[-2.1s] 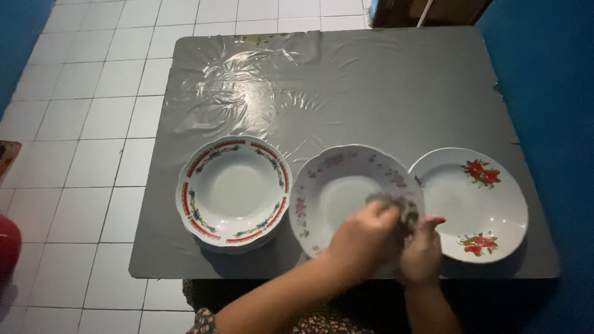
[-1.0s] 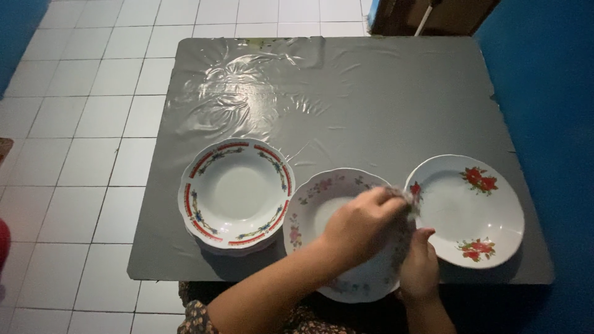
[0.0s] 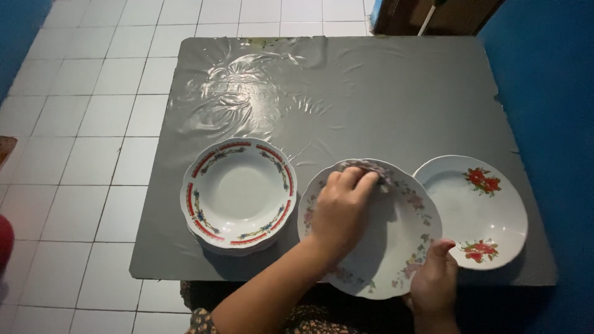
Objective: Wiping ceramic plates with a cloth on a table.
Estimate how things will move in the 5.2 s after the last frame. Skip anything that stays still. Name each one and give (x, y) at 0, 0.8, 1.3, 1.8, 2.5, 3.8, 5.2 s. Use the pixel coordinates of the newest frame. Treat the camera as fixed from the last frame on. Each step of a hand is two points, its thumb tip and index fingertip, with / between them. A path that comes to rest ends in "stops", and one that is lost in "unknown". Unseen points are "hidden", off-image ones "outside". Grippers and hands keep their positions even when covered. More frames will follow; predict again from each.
white scalloped plate with pink flowers: (370, 228) (387, 211) (380, 220) (378, 218) (379, 217) (374, 223) (387, 208)
small grey-green cloth: (372, 173) (397, 256) (393, 185) (391, 248) (380, 204) (393, 242) (410, 253)
left hand: (363, 195)/(373, 171) (390, 285)/(402, 264) (376, 204)/(386, 189) (369, 267)/(384, 250) (360, 219)/(365, 210) (384, 256)/(390, 243) (410, 260)/(410, 250)
right hand: (450, 238)/(417, 229) (475, 229)/(438, 223) (472, 226)/(427, 209) (466, 223)/(426, 208) (470, 224)/(425, 204) (460, 232)/(420, 219) (468, 236)/(439, 226)

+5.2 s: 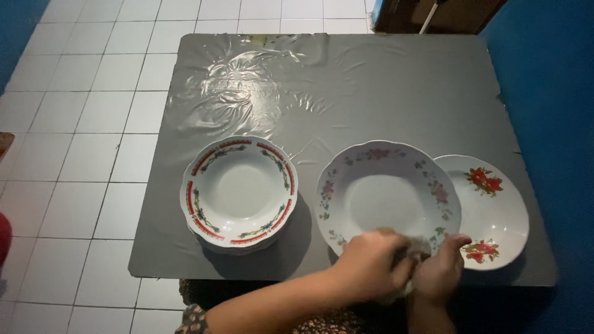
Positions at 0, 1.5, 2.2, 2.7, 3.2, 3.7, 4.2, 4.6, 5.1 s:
white scalloped plate with pink flowers: (388, 209) (372, 217) (359, 226) (356, 232) (371, 221) stops
small grey-green cloth: (411, 254) (403, 238) (386, 199) (384, 207) (392, 223) (395, 226) (391, 221) (393, 235) (389, 231)
left hand: (411, 261)/(411, 251) (395, 254)/(395, 235) (374, 224)/(375, 219) (371, 227)/(373, 220) (380, 243)/(389, 226) (379, 244)/(394, 224) (375, 238)/(387, 222) (379, 253)/(388, 238) (376, 251)/(385, 239)
right hand: (469, 237)/(439, 226) (456, 228)/(417, 218) (443, 224)/(406, 220) (442, 228)/(401, 222) (459, 229)/(418, 220) (460, 230)/(422, 218) (463, 232)/(424, 217) (459, 228)/(418, 215) (461, 226)/(422, 214)

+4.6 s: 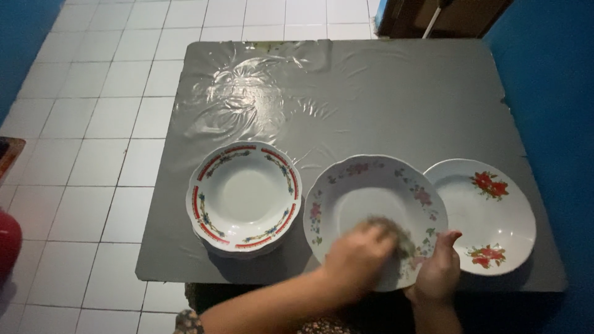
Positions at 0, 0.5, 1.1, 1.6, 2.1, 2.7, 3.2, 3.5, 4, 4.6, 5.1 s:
white scalloped plate with pink flowers: (376, 223) (378, 220) (384, 217) (372, 221) (382, 223) (380, 224) (388, 226) (388, 222) (397, 216) (394, 216) (367, 223)
small grey-green cloth: (396, 237) (392, 232) (404, 262) (418, 231) (367, 150) (382, 167) (367, 158) (369, 168) (347, 213) (365, 243) (405, 224)
left hand: (382, 254)/(390, 239) (379, 252)/(388, 241) (387, 284)/(398, 260) (416, 238)/(415, 227) (372, 168)/(372, 153) (374, 179)/(379, 168) (362, 172)/(369, 159) (367, 184)/(373, 176) (331, 236)/(343, 222) (352, 257)/(356, 248) (398, 239)/(405, 224)
right hand: (462, 229)/(421, 217) (465, 227)/(425, 215) (466, 228)/(429, 221) (448, 239)/(412, 228) (453, 233)/(415, 240) (464, 235)/(425, 231) (469, 237)/(430, 231) (474, 234)/(439, 221) (485, 227)/(449, 217) (484, 227)/(445, 222) (452, 226)/(410, 219)

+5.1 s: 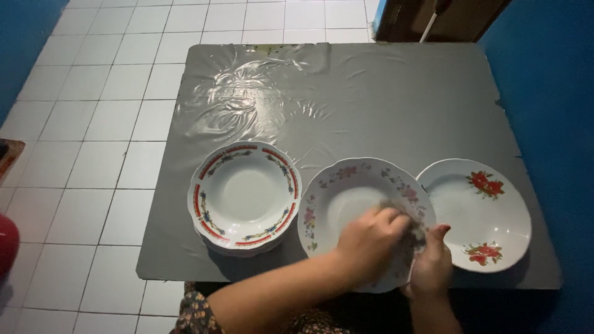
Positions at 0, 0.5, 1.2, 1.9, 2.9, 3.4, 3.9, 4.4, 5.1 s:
white scalloped plate with pink flowers: (368, 225) (379, 229) (370, 230) (378, 227) (400, 218) (382, 220) (387, 229) stops
small grey-green cloth: (406, 225) (368, 210) (386, 220) (381, 250) (364, 245) (412, 254) (345, 209) (353, 184) (351, 162)
left hand: (399, 239)/(406, 224) (351, 222)/(356, 213) (369, 232)/(376, 219) (373, 264)/(383, 257) (348, 260)/(352, 250) (410, 280)/(406, 271) (342, 231)/(342, 227) (352, 201)/(350, 196) (343, 178)/(348, 161)
right hand: (451, 227)/(409, 220) (456, 225)/(421, 217) (452, 229)/(414, 220) (457, 226)/(424, 219) (482, 231)/(456, 217) (464, 238)/(432, 229) (467, 234)/(434, 221) (458, 231)/(425, 222) (460, 231)/(428, 224)

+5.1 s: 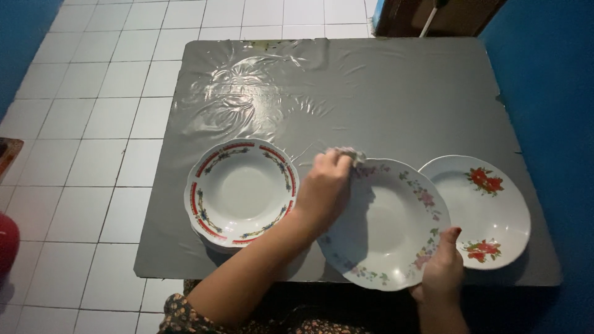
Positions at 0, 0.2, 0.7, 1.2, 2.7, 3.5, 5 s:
white scalloped plate with pink flowers: (382, 225) (385, 226) (391, 227) (387, 229) (408, 204) (389, 210) (395, 204)
small grey-green cloth: (350, 158) (342, 155) (354, 181) (347, 183) (349, 220) (327, 212) (336, 218)
left hand: (342, 174)/(347, 158) (338, 164)/(336, 155) (353, 175)/(346, 164) (360, 173)/(339, 180) (348, 216)/(354, 216) (332, 215)/(330, 201) (346, 222)/(352, 219)
right hand: (461, 227)/(428, 219) (465, 229)/(430, 221) (477, 225)/(442, 218) (452, 228)/(429, 228) (462, 244)/(459, 237) (439, 243)/(433, 223) (424, 249)/(418, 229)

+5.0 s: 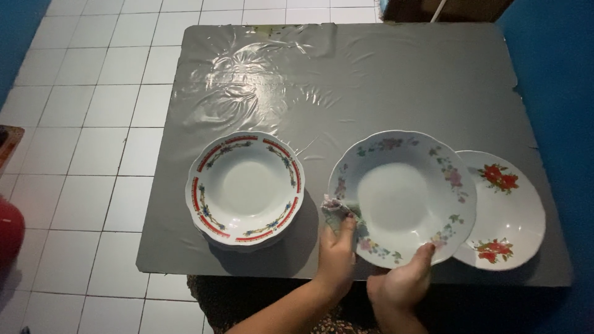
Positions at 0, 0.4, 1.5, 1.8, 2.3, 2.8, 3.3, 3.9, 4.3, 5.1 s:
white scalloped plate with pink flowers: (402, 199) (396, 195) (392, 192) (388, 195) (387, 208) (390, 208) (431, 187) (489, 184) (481, 184) (478, 188)
small grey-green cloth: (340, 213) (331, 206) (331, 198) (332, 211) (323, 203) (325, 203) (368, 215) (429, 155) (429, 144) (430, 148)
left hand: (350, 218)/(356, 215) (340, 210)/(345, 201) (338, 205)/(346, 204) (344, 220)/(347, 214) (328, 212)/(332, 202) (333, 214)/(339, 204) (382, 226)/(386, 221) (437, 168)/(432, 166) (437, 161)/(421, 159) (432, 166)/(412, 157)
right hand: (431, 247)/(425, 226) (400, 247)/(406, 235) (435, 215)/(429, 209) (410, 238)/(405, 226) (435, 224)/(434, 208) (444, 200)/(435, 197) (469, 222)/(484, 210) (540, 226)/(539, 224) (518, 222)/(517, 223) (509, 227)/(518, 235)

